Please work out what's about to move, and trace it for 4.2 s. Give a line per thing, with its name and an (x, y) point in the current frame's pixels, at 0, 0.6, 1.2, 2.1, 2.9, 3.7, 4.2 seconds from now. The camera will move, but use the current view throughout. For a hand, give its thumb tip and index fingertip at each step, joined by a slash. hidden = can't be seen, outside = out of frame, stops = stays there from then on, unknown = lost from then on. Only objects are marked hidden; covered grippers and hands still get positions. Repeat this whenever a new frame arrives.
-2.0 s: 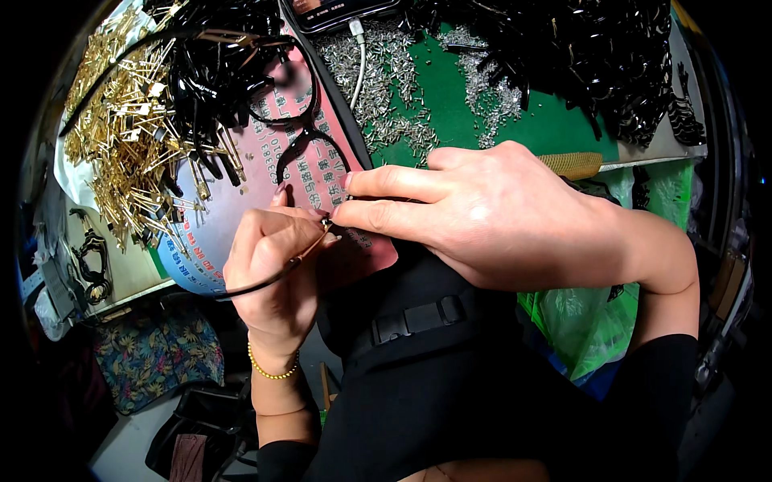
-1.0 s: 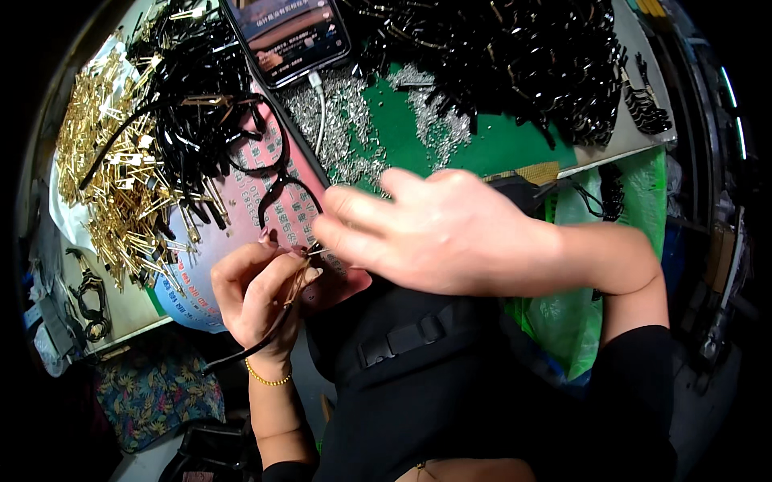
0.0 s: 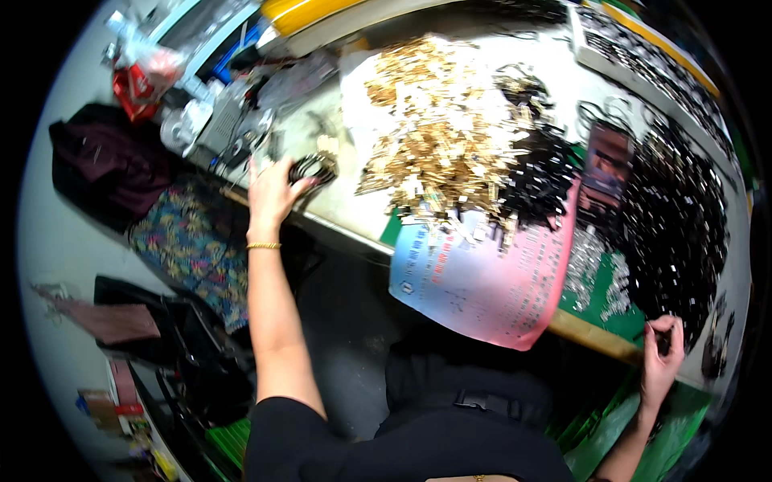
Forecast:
electric screwdriver: (662, 341) (627, 316) (635, 332) (647, 357) (622, 361) (620, 329) hidden
black and gold temple arm: hidden hidden hidden hidden (604, 346) (580, 266) (567, 258)
left hand: (315, 177)/(292, 164) (728, 362)/(737, 330) unknown
right hand: (648, 325)/(650, 326) (620, 319)/(620, 312) (637, 330)/(633, 322) (633, 339)/(633, 339) (605, 341)/(603, 341) (619, 341)/(624, 319) (610, 338)/(605, 312)

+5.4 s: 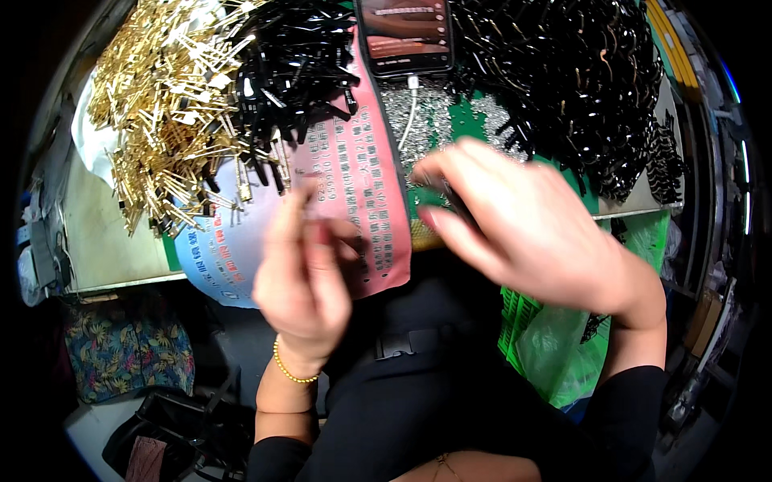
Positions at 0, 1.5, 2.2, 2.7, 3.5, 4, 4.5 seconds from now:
electric screwdriver: (444, 189) (557, 244) (558, 236) (535, 244) (513, 242) (496, 241) (476, 244)
black and gold temple arm: hidden (321, 294) (396, 356) (432, 349) (324, 269) (352, 292) (318, 297)
black and gold temple arm: hidden (551, 227) (536, 219) (509, 228) (398, 153) (429, 152) (423, 169)
left hand: (317, 229)/(310, 188) (432, 239)/(435, 230) (451, 266)/(458, 257) (449, 265)/(454, 255) (410, 220)/(415, 222) (414, 221)/(417, 200) (409, 220)/(409, 193)
right hand: (445, 216)/(434, 170) (513, 244)/(516, 236) (512, 228)/(524, 224) (512, 246)/(516, 222) (530, 219)/(503, 188) (479, 249)/(444, 201) (465, 258)/(456, 202)

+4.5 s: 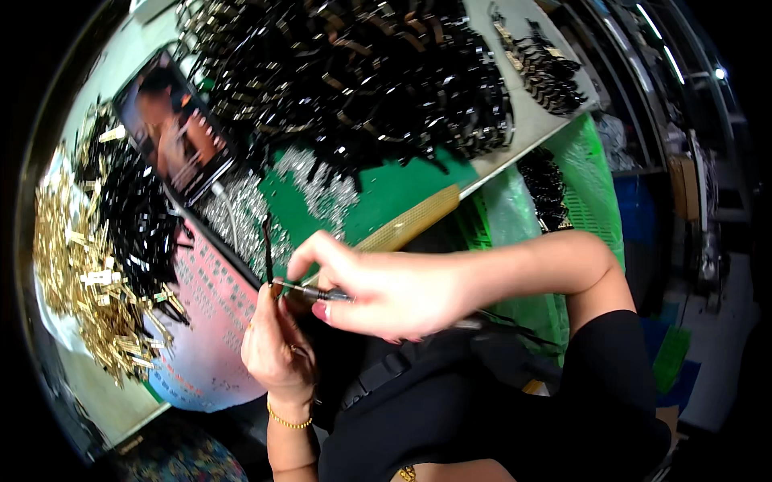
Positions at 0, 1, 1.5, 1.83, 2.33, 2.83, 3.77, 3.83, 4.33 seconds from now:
electric screwdriver: (335, 294) (514, 46) (528, 45) (302, 322) (301, 331) (299, 341) hidden hidden hidden
black eyeglass frame front: hidden outside outside (280, 338) (299, 338) (248, 326) (243, 315) stops
black and gold temple arm: (241, 392) (205, 415) (196, 415) (238, 403) (236, 408) (233, 413) (261, 393) (254, 391) (248, 414)
black and gold temple arm: (268, 251) (149, 320) (142, 333) (170, 291) (235, 227) (148, 283) (245, 261) (229, 259) (194, 264)
left hand: (280, 298)/(266, 278) (191, 346)/(188, 321) (182, 352)/(178, 324) (204, 332)/(198, 307) (224, 292)/(212, 262) (190, 317)/(185, 291) (243, 302)/(249, 289) (239, 300)/(247, 288) (225, 299)/(229, 279)
right hand: (325, 315)/(304, 265) outside outside (288, 359)/(281, 321) (357, 285)/(316, 257) (302, 360)/(274, 331) (370, 255)/(326, 245) stops

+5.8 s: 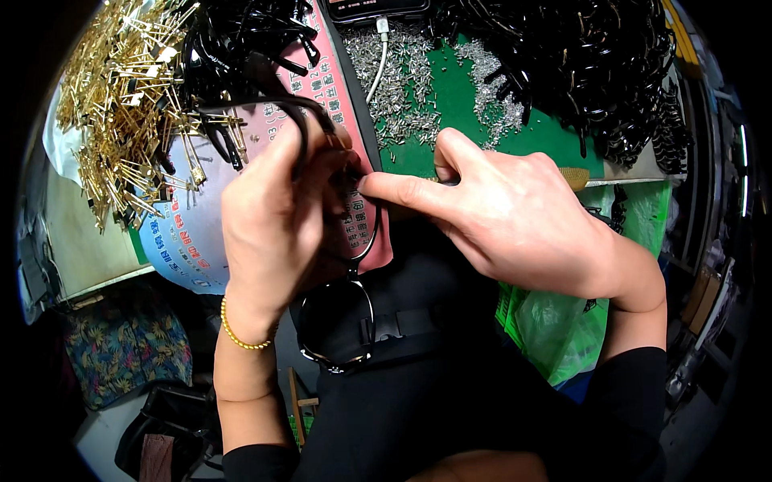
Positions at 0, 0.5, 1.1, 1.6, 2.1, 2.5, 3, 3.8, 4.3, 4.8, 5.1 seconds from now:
black eyeglass frame front: (352, 272) (356, 268) (358, 266) (360, 269) (304, 160) (304, 160) (313, 143) (309, 120) (311, 119) stops
black and gold temple arm: (299, 127) (291, 125) (300, 121) (299, 121) (199, 201) (143, 269) (291, 350) (239, 298) (260, 330) (295, 338) (289, 338)
black and gold temple arm: (308, 106) (296, 94) (309, 90) (307, 85) (208, 11) (208, 11) outside (158, 14) (163, 11) (164, 19) (161, 24)
left hand: (320, 155)/(336, 151) (324, 158)/(330, 138) (330, 165)/(330, 140) (328, 157)/(330, 131) (134, 145)/(163, 99) (183, 236)/(171, 215) (339, 267)/(316, 267) (319, 232)/(316, 224) (313, 233)/(313, 218) (322, 238)/(322, 231) (313, 233)/(314, 233)
right hand: (455, 208)/(385, 182) (445, 196)/(370, 168) (451, 203)/(373, 172) (413, 191)/(383, 145) (501, 185)/(470, 152) (505, 184)/(461, 142) (436, 246)/(363, 216) (426, 231)/(364, 212) (426, 228)/(363, 213) (431, 229)/(367, 211) (403, 224)/(358, 201)

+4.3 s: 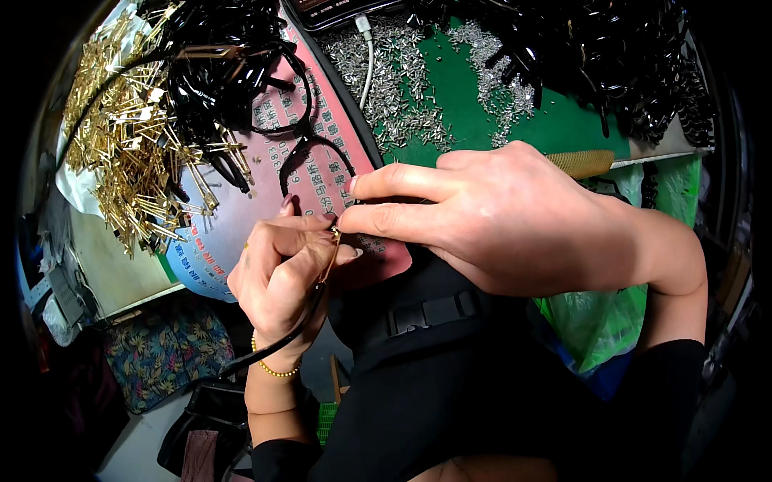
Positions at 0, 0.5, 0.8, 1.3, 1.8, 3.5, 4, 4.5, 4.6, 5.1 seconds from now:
electric screwdriver: hidden hidden hidden (533, 54) (549, 59) (545, 165) (524, 189) (499, 218) (492, 213) (480, 210)
black eyeglass frame front: (308, 134) (310, 135) (311, 134) (273, 296) hidden (117, 291) stops
black and gold temple arm: (283, 340) (317, 344) (311, 345) hidden hidden hidden hidden hidden hidden hidden
black and gold temple arm: (135, 61) (139, 68) (138, 72) (95, 167) hidden hidden hidden hidden hidden hidden
black and gold temple arm: hidden hidden hidden hidden hidden (412, 153) (376, 121) (400, 115) (399, 116) (265, 123)
left hand: (330, 241)/(324, 231) (339, 244)/(334, 243) (330, 242)/(326, 246) (247, 358)/(213, 337) (106, 222)/(99, 226) (390, 224)/(393, 184) (383, 208)/(377, 168) (396, 202)/(403, 178) (398, 203)/(401, 178) (355, 215)/(334, 176)
right hand: (440, 230)/(373, 222) (446, 230)/(377, 219) (416, 228)/(366, 210) (556, 91)/(552, 74) (544, 61)/(557, 55) (552, 182)/(539, 146) (540, 174)/(506, 139) (477, 225)/(432, 176) (474, 224)/(427, 171) (458, 221)/(446, 160)

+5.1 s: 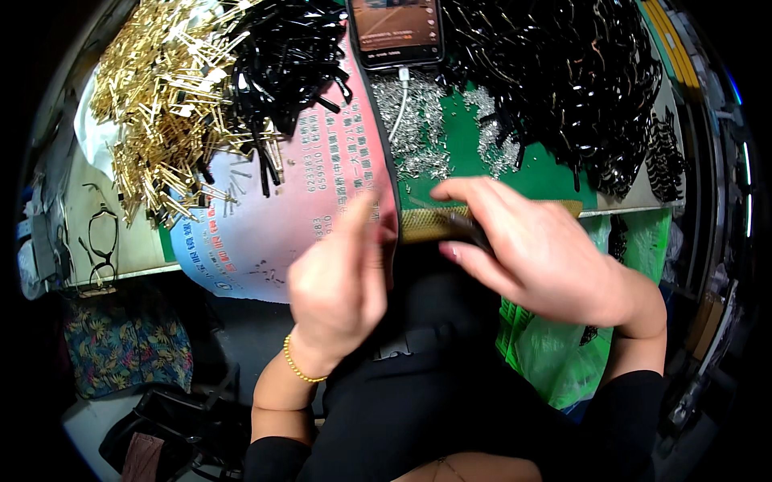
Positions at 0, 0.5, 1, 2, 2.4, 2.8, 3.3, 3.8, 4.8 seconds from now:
electric screwdriver: (473, 231) (310, 60) (436, 136) (534, 224) (553, 229) (532, 246) hidden hidden (483, 232)
black and gold temple arm: (308, 134) (206, 127) (185, 138) (129, 249) (445, 307) (462, 298) (410, 183) (355, 217) (371, 199)
black and gold temple arm: hidden hidden (360, 121) (525, 202) (527, 207) (492, 244) (413, 124) (353, 149) (396, 132)
left hand: (366, 228)/(357, 191) (218, 146)/(202, 148) (176, 128)/(168, 112) (201, 177)/(201, 132) (446, 260)/(448, 246) (447, 265)/(460, 251) (413, 198)/(413, 168) (377, 229)/(382, 197) (389, 213)/(401, 188)
right hand: (455, 239)/(452, 191) (349, 84)/(344, 73) (414, 160)/(430, 135) (489, 216)/(489, 208) (513, 218)/(509, 215) (498, 251)/(503, 227) (527, 215)/(507, 186) (525, 213)/(501, 185) (472, 231)/(436, 196)

